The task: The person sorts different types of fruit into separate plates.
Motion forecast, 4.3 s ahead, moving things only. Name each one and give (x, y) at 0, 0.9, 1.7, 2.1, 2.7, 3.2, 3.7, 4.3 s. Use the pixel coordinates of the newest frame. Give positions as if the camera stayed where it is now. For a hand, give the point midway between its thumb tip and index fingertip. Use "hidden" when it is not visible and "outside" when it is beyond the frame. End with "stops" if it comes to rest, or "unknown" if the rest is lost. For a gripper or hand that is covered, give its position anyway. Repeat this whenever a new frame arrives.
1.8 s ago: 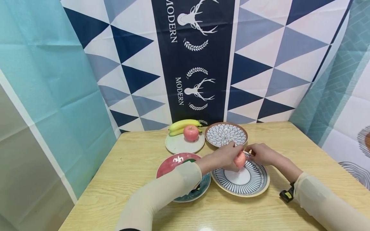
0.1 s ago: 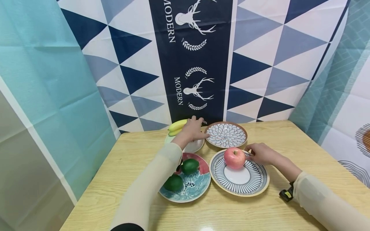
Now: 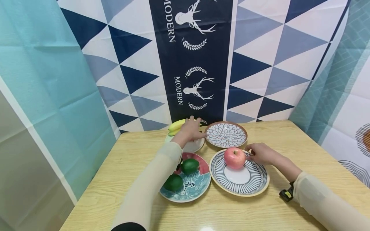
red apple: hidden (195, 136) (195, 135) (195, 136) (196, 137) (201, 134) (211, 140) (227, 154)
left hand: (210, 127) (204, 133) (203, 133) (204, 135) (205, 136) (211, 135) (220, 142) (236, 156)

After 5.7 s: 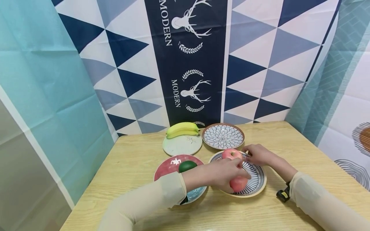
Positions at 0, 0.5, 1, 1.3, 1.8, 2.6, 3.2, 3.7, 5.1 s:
left hand: (247, 185) (249, 185) (249, 183) (248, 183) (248, 182) (245, 183) (247, 181) (246, 180) (221, 144)
right hand: (248, 159) (249, 159) (249, 159) (249, 159) (249, 159) (249, 139) (247, 130) (245, 133) (245, 135)

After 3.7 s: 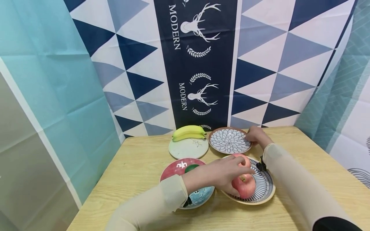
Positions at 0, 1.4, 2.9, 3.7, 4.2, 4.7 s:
left hand: (253, 185) (228, 148) (200, 132) (199, 130) (196, 131) (195, 130)

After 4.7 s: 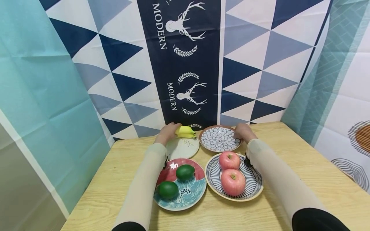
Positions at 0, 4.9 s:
yellow banana: (182, 130) (220, 140)
left hand: (185, 130) (204, 129)

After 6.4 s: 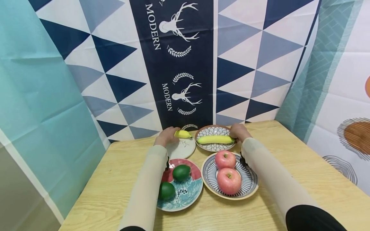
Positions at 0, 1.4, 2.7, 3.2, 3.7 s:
yellow banana: (180, 134) (180, 136) (195, 130) (209, 129) hidden
left hand: (186, 134) (184, 136) (200, 131) (214, 131) unknown

